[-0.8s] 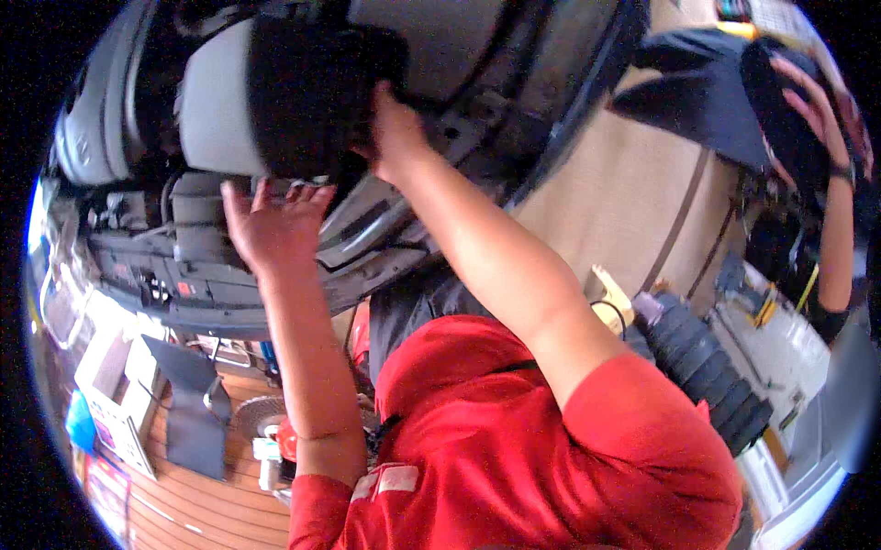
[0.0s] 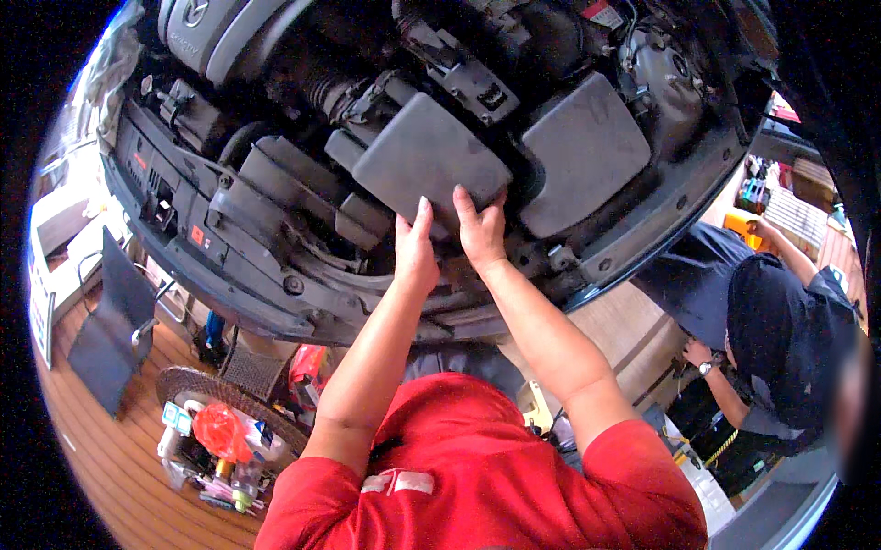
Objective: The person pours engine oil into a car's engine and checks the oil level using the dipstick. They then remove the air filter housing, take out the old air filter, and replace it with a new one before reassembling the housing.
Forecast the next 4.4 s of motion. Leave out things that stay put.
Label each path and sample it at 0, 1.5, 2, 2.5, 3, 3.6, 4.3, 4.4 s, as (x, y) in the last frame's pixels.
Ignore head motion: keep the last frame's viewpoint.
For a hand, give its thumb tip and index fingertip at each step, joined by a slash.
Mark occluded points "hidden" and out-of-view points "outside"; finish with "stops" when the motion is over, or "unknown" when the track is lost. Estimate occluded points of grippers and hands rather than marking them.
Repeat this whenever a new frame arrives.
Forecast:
left hand: (425, 200)/(417, 190) (365, 113)/(309, 90) (361, 117)/(307, 93) (364, 117)/(304, 95) (374, 106)/(311, 96) (355, 105)/(304, 96) (372, 134)/(302, 101) (371, 156)/(303, 115)
right hand: (457, 189)/(487, 170) (512, 199)/(499, 185) (513, 197)/(500, 183) (507, 187)/(503, 173) (500, 181)/(505, 175) (502, 167)/(510, 157) (517, 198)/(525, 185) (519, 211)/(530, 193)

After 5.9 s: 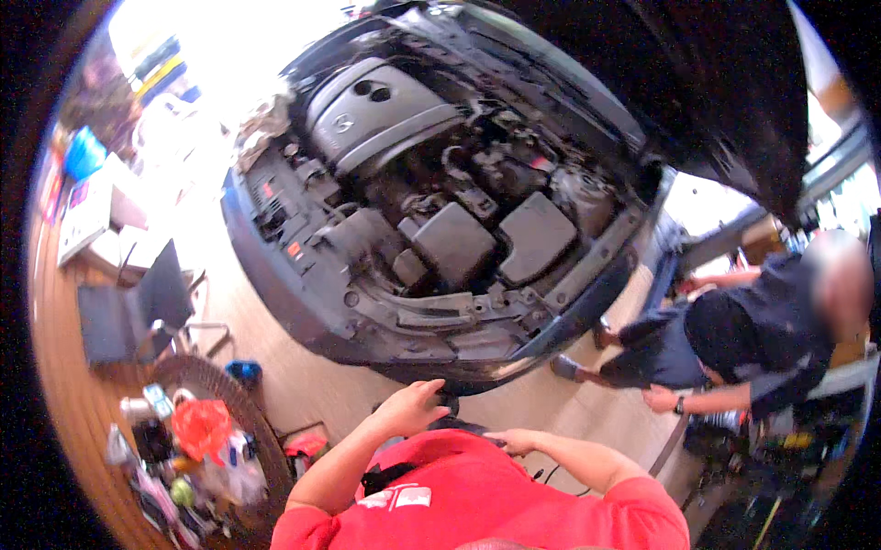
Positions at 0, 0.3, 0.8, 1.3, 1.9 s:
left hand: (446, 409)/(441, 379) (386, 410)/(383, 384) (334, 446)/(339, 453) (339, 464)/(339, 463) (352, 449)/(352, 444)
right hand: (500, 455)/(489, 443) (474, 459)/(476, 450) (454, 463)/(462, 467) (467, 488)/(474, 492) (497, 484)/(496, 479)

